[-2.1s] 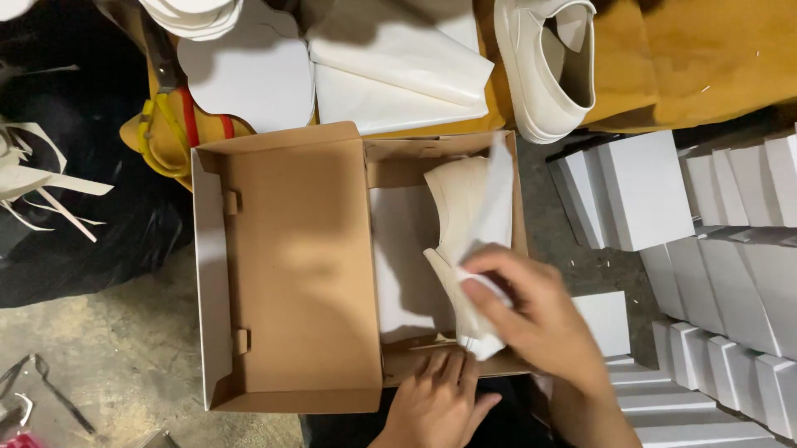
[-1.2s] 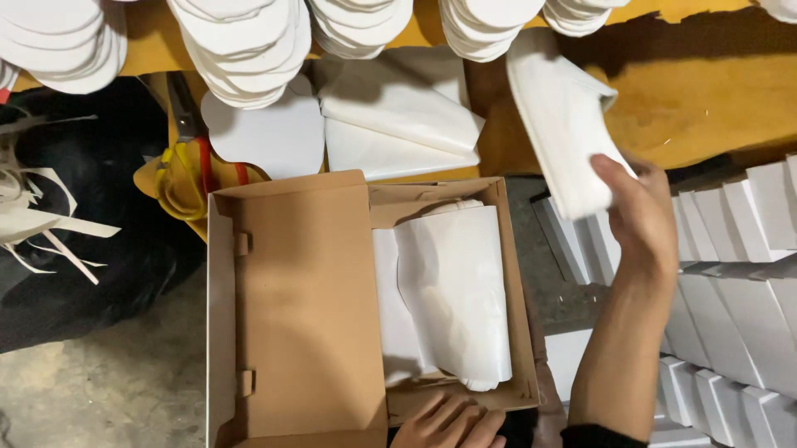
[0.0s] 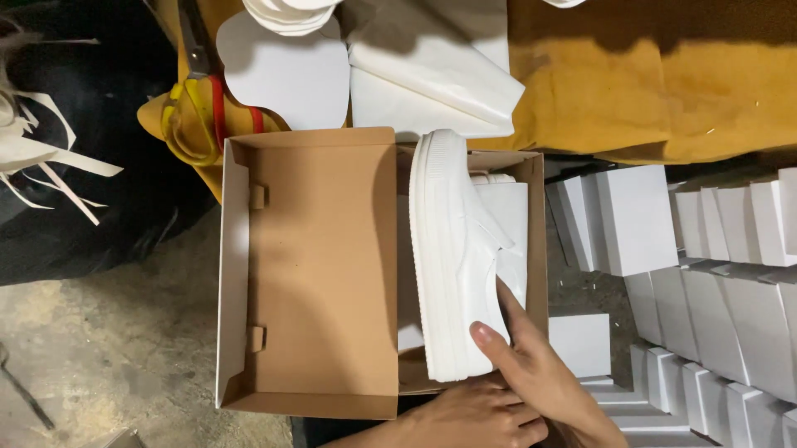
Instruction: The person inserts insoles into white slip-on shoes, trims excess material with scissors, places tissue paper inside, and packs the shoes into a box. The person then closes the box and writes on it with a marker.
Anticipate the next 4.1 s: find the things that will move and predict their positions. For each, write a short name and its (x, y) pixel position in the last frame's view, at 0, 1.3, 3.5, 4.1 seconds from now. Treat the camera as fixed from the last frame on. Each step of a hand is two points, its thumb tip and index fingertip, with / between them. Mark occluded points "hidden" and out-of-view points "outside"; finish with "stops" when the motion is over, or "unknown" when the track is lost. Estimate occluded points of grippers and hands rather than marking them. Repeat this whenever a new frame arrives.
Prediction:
white cardboard shoebox: (389, 274) (403, 274) (374, 273) (503, 264)
white slip-on shoe: (456, 255) (445, 275) (446, 265) (446, 265)
left hand: (529, 435)/(529, 426) (481, 264)/(469, 173) (169, 404)/(209, 331) (578, 379)/(596, 345)
right hand: (476, 325)/(488, 271) (480, 327)/(476, 277) (605, 303)/(590, 295) (584, 197)/(583, 168)

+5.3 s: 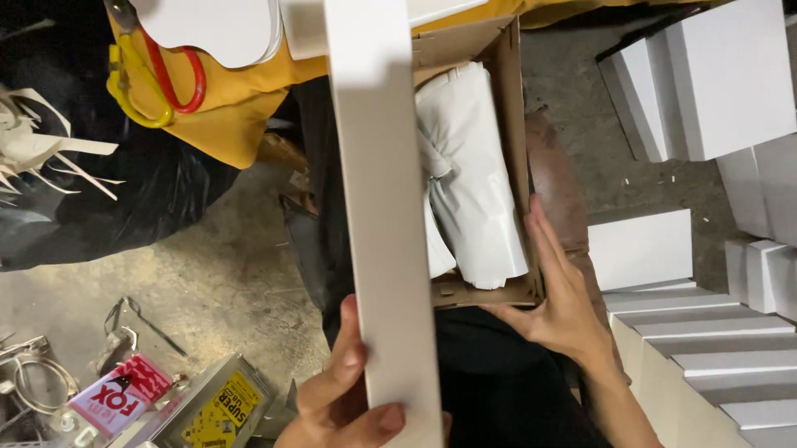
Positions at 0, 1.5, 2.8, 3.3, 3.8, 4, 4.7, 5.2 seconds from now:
white cardboard shoebox: (430, 187) (442, 186) (422, 215) (439, 199) (452, 188) (443, 196) (437, 200) (428, 277)
black marker with white cap: hidden hidden hidden hidden outside (595, 172) (589, 212) outside
left hand: (433, 436)/(407, 421) (542, 282)/(549, 263) (425, 319)/(426, 311) unknown
right hand: (481, 309)/(533, 215) (511, 25)/(497, 20) outside outside (518, 16)/(480, 17) (571, 191)/(567, 173) (551, 244)/(567, 196) outside

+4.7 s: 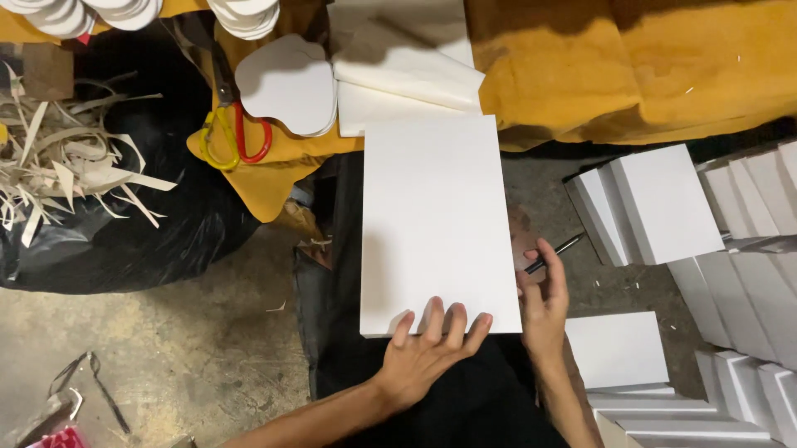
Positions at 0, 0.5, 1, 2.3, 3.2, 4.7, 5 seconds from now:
white cardboard shoebox: (438, 227) (440, 224) (471, 183) (467, 154) stops
black marker with white cap: (554, 253) (712, 219) (715, 219) (707, 216) (726, 208) (738, 202) (736, 196)
left hand: (462, 323)/(485, 315) (439, 308)/(478, 212) (480, 269)/(526, 163) (503, 210)/(532, 160) (502, 212)/(532, 159) (499, 220)/(533, 158) (497, 219)/(533, 155)
right hand: (527, 278)/(537, 241) (703, 224)/(686, 197) (613, 193)/(650, 202) (605, 182)/(632, 202) (637, 175)/(659, 200) (654, 168)/(667, 192) (645, 163)/(665, 186)

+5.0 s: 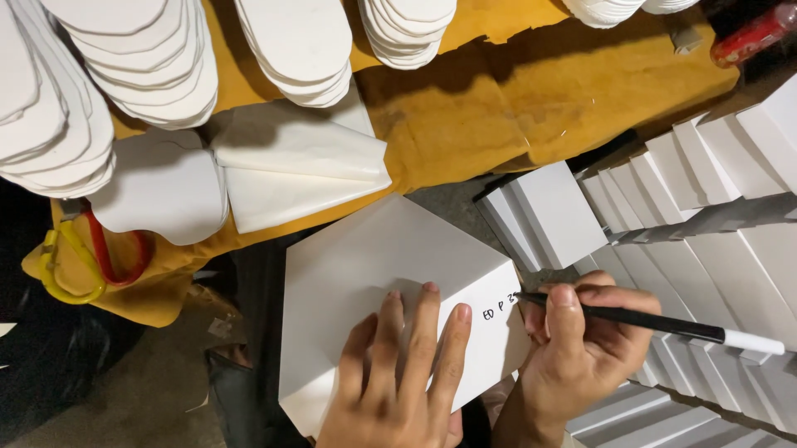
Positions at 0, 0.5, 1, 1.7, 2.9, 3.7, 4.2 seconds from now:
white cardboard shoebox: (398, 311) (407, 325) (443, 357) (599, 330) (576, 345) (565, 350) (572, 357)
black marker with white cap: (650, 321) (672, 319) (554, 381) (614, 385) (544, 318) (515, 326) (513, 325)
left hand: (440, 387)/(463, 303) (457, 407)/(471, 333) outside (389, 303)/(389, 279) (369, 287)/(369, 267) (363, 287)/(362, 266) (358, 286)/(357, 266)
right hand: (565, 284)/(586, 303) (621, 290)/(604, 285) (538, 388)/(513, 348) (607, 372)/(617, 382) (537, 322)/(546, 318) (501, 334)/(532, 314) (508, 331)/(526, 319)

